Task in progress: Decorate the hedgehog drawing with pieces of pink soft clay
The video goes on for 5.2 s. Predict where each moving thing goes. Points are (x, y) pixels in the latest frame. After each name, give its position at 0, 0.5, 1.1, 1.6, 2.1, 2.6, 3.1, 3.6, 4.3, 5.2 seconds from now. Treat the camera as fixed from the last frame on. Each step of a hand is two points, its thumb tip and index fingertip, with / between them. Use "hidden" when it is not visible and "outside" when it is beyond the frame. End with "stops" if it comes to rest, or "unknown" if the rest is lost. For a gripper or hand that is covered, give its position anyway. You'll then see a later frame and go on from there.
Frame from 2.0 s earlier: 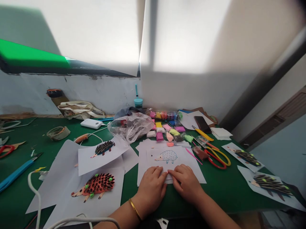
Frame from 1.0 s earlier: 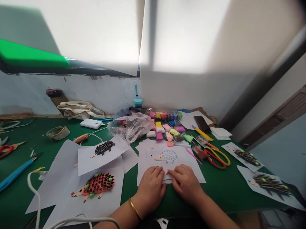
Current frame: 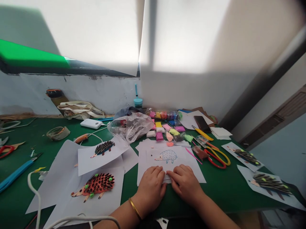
small pink clay piece: (168, 171) (168, 171) (169, 170) (167, 168) (167, 163) stops
left hand: (164, 184)/(167, 174) (164, 184)/(167, 174) (164, 184)/(169, 173) (164, 184)/(167, 171) (167, 183)/(167, 169) (171, 181)/(168, 165) stops
right hand: (172, 177)/(166, 173) (175, 174)/(169, 168) (173, 173)/(168, 171) (171, 167)/(169, 169) (168, 160)/(167, 161) (174, 165)/(169, 163) stops

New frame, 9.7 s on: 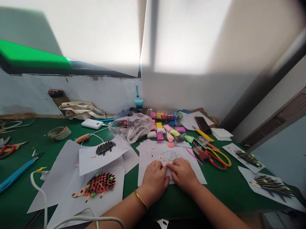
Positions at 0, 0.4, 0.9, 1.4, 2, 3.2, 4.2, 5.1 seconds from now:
pink clay lump: (171, 145) (171, 145) (171, 144) (168, 167) (171, 169) (169, 144) stops
small pink clay piece: hidden hidden hidden hidden hidden (164, 160) (165, 163) (164, 169)
left hand: (167, 177)/(167, 170) (167, 176)/(166, 172) (164, 170)/(166, 167) (167, 168)/(169, 165) (167, 169)/(167, 171) (162, 165)/(166, 161) (161, 169)/(167, 164) (162, 174)/(163, 177)
right hand: (174, 170)/(167, 166) (176, 154)/(173, 151) (170, 143)/(170, 142) (170, 166)/(165, 166) (170, 170)/(168, 171) (174, 155)/(170, 149) (177, 160)/(171, 155) (169, 174)/(164, 171)

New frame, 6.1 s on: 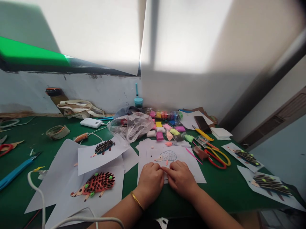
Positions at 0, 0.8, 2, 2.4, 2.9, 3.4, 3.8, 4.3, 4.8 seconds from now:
small pink clay piece: (163, 169) (165, 169) (167, 169) (167, 168) (168, 167) (169, 166) (170, 167) stops
right hand: (169, 174)/(162, 167) (169, 172)/(164, 169) (171, 171)/(166, 169) (169, 173)/(165, 169) (171, 173)/(164, 167) (171, 166)/(168, 166) (171, 168)/(169, 168) (172, 169)/(170, 170) (175, 170)/(168, 168)

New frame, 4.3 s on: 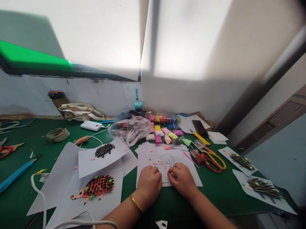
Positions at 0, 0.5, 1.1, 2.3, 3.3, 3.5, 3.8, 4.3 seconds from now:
right hand: (170, 173)/(169, 174) (174, 174)/(166, 172) (171, 177)/(163, 170) (170, 179)/(163, 171) (171, 178)/(165, 173) (175, 175)/(168, 169) (171, 180)/(164, 174) (171, 178)/(166, 176)

